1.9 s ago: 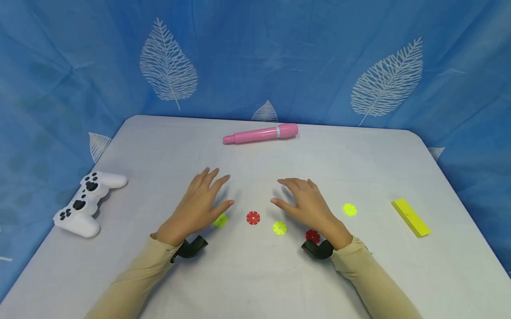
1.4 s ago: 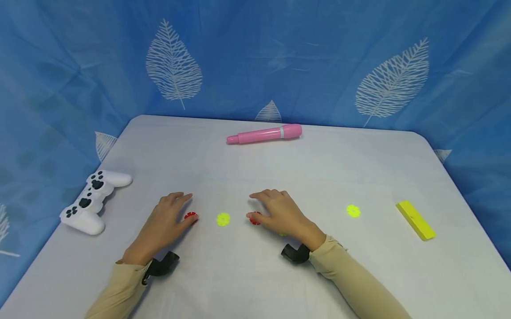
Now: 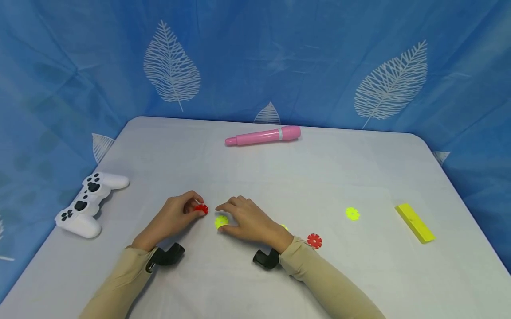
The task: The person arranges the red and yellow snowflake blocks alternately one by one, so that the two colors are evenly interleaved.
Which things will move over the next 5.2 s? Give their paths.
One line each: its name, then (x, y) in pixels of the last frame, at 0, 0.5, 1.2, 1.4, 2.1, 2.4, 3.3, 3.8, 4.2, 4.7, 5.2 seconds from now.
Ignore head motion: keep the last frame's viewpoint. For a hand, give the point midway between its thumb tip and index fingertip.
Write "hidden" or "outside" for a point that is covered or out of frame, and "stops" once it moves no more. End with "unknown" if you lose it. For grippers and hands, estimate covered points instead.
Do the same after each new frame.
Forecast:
red snowflake block: (202, 209) (224, 174) stops
yellow snowflake block: (221, 222) (221, 222) (221, 222) (221, 222) (221, 222) (221, 222) (220, 223) (220, 222) (224, 216) (233, 205) (242, 180)
left hand: (204, 209) (223, 171) (229, 172) (230, 172) unknown
right hand: (218, 221) (219, 221) (218, 221) (219, 221) (219, 221) (220, 223) (219, 225) (219, 224) (224, 217) (233, 204) (242, 181)

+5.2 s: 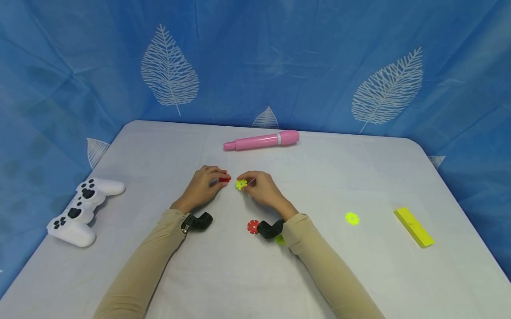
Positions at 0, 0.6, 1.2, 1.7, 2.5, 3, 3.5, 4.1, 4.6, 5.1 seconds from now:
left hand: (229, 181) (228, 181) (229, 180) (229, 180) (233, 179) (241, 179) stops
right hand: (241, 185) (237, 176) (237, 177) (237, 178) (237, 183) (240, 204) (248, 225) (254, 230) (250, 229) (249, 231)

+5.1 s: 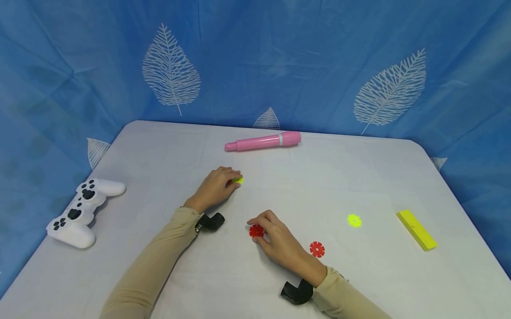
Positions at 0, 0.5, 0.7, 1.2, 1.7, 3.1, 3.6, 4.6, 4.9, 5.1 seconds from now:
red snowflake block: (256, 231) (258, 233) (259, 234) (260, 234) (272, 222) (260, 176) (250, 176) (249, 178) stops
right hand: (251, 233) (251, 237) (251, 238) (252, 237) (264, 225) (259, 172) (250, 172) (246, 177) (248, 180) (251, 184)

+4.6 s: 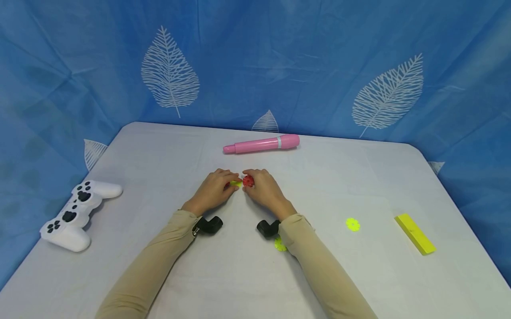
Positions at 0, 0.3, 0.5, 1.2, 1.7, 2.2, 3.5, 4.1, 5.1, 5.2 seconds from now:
left hand: (241, 184) (241, 184) (241, 184) (250, 183) (253, 185) stops
right hand: (245, 180) (247, 182) (250, 187) (263, 208) (276, 237) (279, 255) (279, 245) stops

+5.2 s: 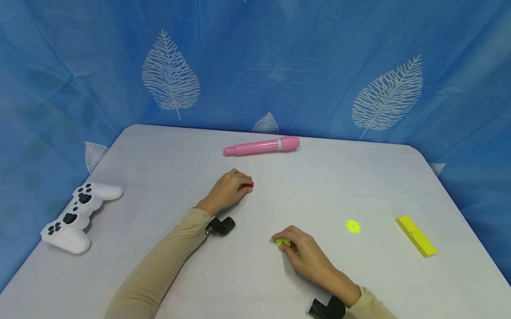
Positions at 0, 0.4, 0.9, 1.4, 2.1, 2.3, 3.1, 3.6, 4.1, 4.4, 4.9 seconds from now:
yellow snowflake block: (283, 243) (284, 233) (276, 192) (263, 178) (261, 179) (261, 180) (259, 183) stops
left hand: (254, 187) (254, 187) (254, 187) (254, 186) (254, 187) (254, 187) (254, 186) (260, 186) (265, 186) stops
right hand: (277, 245) (281, 235) (275, 191) (264, 177) (261, 177) (261, 178) (257, 181) (263, 180) (268, 177) (278, 179) (292, 202)

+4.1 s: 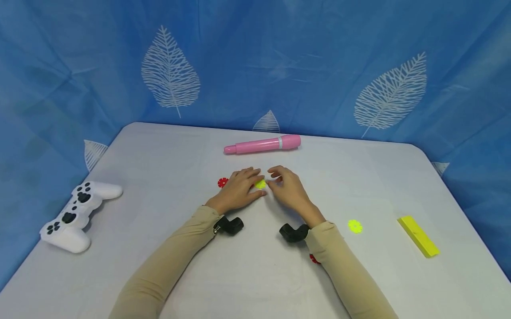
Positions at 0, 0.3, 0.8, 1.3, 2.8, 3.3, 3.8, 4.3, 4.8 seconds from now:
right hand: (269, 176) (279, 178) (293, 201) (312, 231) (313, 250) (313, 251) (312, 255) (310, 262) (311, 265)

